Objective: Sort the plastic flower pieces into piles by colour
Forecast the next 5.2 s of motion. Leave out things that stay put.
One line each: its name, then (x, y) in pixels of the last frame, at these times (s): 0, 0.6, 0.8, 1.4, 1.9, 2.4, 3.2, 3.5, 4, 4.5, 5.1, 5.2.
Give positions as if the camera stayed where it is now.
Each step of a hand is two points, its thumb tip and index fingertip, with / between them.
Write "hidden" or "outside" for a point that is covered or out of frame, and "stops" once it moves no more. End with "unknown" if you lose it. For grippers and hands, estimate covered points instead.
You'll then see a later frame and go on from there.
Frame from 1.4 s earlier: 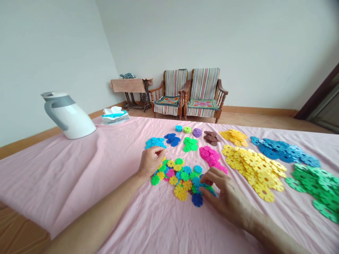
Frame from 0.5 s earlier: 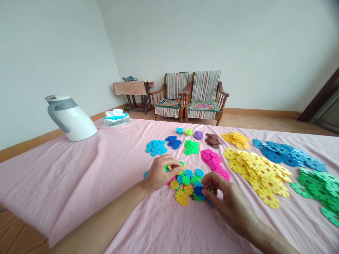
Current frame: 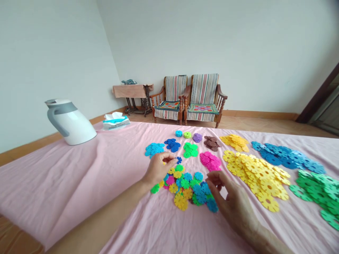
dark blue flower piece: (179, 160) (171, 141) (171, 141) hidden hidden hidden hidden hidden hidden hidden hidden hidden
pink flower piece: (171, 180) (171, 180) (171, 180) (171, 181) (178, 176) (198, 188) (221, 174) hidden hidden hidden hidden hidden
light blue flower piece: hidden hidden hidden hidden hidden hidden hidden (205, 187) (206, 189) (205, 188) (197, 188) (170, 156)
left hand: (177, 159)/(177, 163) (170, 144)/(172, 144) (169, 154)/(170, 156) (173, 185)/(175, 182) (177, 175)/(181, 178) (193, 186)/(194, 188) (169, 159)/(170, 162) (166, 156)/(167, 159) (160, 151)/(161, 155) (176, 169)/(177, 171) (185, 176)/(184, 180) (167, 158)/(168, 160)
right hand: (210, 183)/(209, 181) (213, 182)/(208, 178) (213, 182)/(208, 179) (211, 181)/(209, 179) (210, 182)/(207, 181) (201, 189)/(201, 193) (221, 176)/(222, 173) (208, 188)/(205, 186) (207, 194)/(207, 191) (209, 188)/(208, 190) (204, 190)/(202, 185) (208, 186)/(205, 181)

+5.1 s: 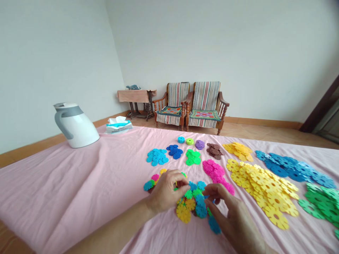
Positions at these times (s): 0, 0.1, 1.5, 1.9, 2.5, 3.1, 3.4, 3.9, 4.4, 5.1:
light blue flower piece: (201, 198) (173, 163) hidden hidden hidden hidden hidden hidden hidden hidden
pink flower piece: (155, 178) (156, 177) (161, 168) (202, 207) (224, 177) hidden hidden hidden hidden hidden
brown flower piece: hidden hidden hidden hidden hidden hidden (195, 209) (195, 209) (195, 209) (214, 162)
left hand: (188, 185)/(187, 189) (170, 164)/(171, 167) (161, 167)/(163, 171) (197, 206)/(199, 207) (204, 233)/(194, 242) (162, 158)/(164, 157) (159, 156)/(161, 156) stops
right hand: (209, 200)/(206, 195) (213, 196)/(209, 191) (214, 194)/(211, 191) unknown

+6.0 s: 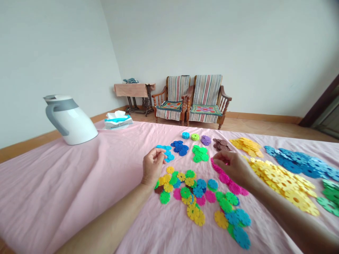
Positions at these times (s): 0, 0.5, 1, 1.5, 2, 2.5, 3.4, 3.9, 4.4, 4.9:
brown flower piece: hidden (194, 189) (195, 188) (218, 157) (223, 145) hidden hidden hidden hidden hidden
brown flower piece: hidden hidden (190, 187) (190, 187) (190, 187) (190, 187) (190, 185) (216, 151) (224, 143) hidden
left hand: (164, 153)/(166, 152) (164, 153)/(166, 153) (164, 153)/(166, 153) (164, 153)/(166, 153) (164, 154)/(166, 153) (165, 154)/(166, 153) (164, 153)/(166, 153) (165, 154)/(166, 153) (165, 154)/(166, 153) (178, 164)/(179, 167)
right hand: (215, 161)/(214, 162) (198, 192)/(197, 195) (197, 191)/(197, 192) (219, 157)/(222, 159) (230, 148)/(230, 150) (209, 167)/(208, 170) (195, 188)/(190, 187) (217, 152)/(219, 154) (225, 143)/(226, 145) (215, 199)/(214, 205)

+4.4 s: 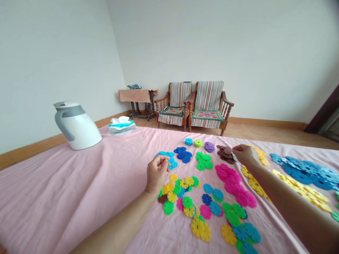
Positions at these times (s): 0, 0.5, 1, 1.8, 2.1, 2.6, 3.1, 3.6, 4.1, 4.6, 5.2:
green flower piece: hidden hidden hidden hidden (232, 216) (232, 215) (229, 204) (201, 157) hidden hidden hidden
yellow flower piece: (189, 181) (189, 181) (189, 181) (189, 181) (189, 181) (189, 181) (189, 181) (189, 181) (189, 181) (203, 186) (209, 188)
left hand: (169, 161)/(170, 160) (182, 172)/(183, 176) (186, 191)/(189, 189) (201, 212)/(202, 202) (196, 195)/(197, 196) (183, 173)/(186, 177) (177, 166)/(179, 169) (173, 161)/(174, 165) stops
right hand: (230, 150)/(231, 152) (222, 211)/(221, 217) (223, 205)/(222, 211) (228, 205)/(225, 212) (237, 199)/(237, 203) (238, 221)/(234, 216) (233, 201)/(235, 205) (207, 158)/(206, 158) (197, 180)/(192, 173) (207, 190)/(201, 182) (203, 192)/(201, 186)

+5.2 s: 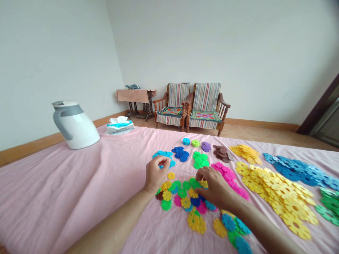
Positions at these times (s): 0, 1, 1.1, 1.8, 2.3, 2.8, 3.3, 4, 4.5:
green flower piece: (197, 183) (203, 164) hidden hidden hidden hidden hidden hidden hidden
green flower piece: (192, 181) (192, 181) (192, 181) (197, 180) (198, 180) (204, 166) (203, 157) hidden hidden
right hand: (199, 189)/(198, 184) (210, 172)/(208, 174) (208, 174)/(206, 176) (200, 180)/(196, 178) (199, 182)/(196, 178) (206, 168)/(203, 171) (206, 155)/(204, 157) (217, 181)/(213, 182) (233, 203)/(228, 198)

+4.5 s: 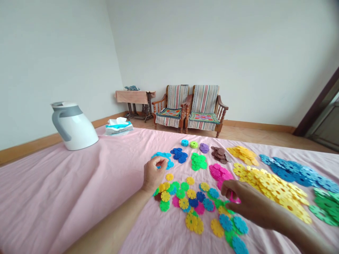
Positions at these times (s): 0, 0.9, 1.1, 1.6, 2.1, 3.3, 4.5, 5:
green flower piece: (229, 207) (220, 185) (211, 169) (201, 158) hidden hidden hidden hidden
light blue flower piece: (240, 225) (240, 225) (240, 225) (240, 225) (240, 225) (242, 227) (220, 192) (207, 191)
left hand: (168, 160)/(169, 163) (168, 160)/(169, 164) (168, 160)/(169, 163) (167, 160)/(169, 164) (168, 160)/(169, 164) (168, 160)/(169, 163) (170, 161)/(170, 165) (193, 185)/(194, 182)
right hand: (230, 203)/(225, 198) (224, 190)/(219, 187) (210, 165)/(209, 164) (204, 155)/(203, 156) (233, 211)/(230, 211) (253, 229)/(244, 224) (221, 194)/(218, 193) (210, 193)/(209, 194)

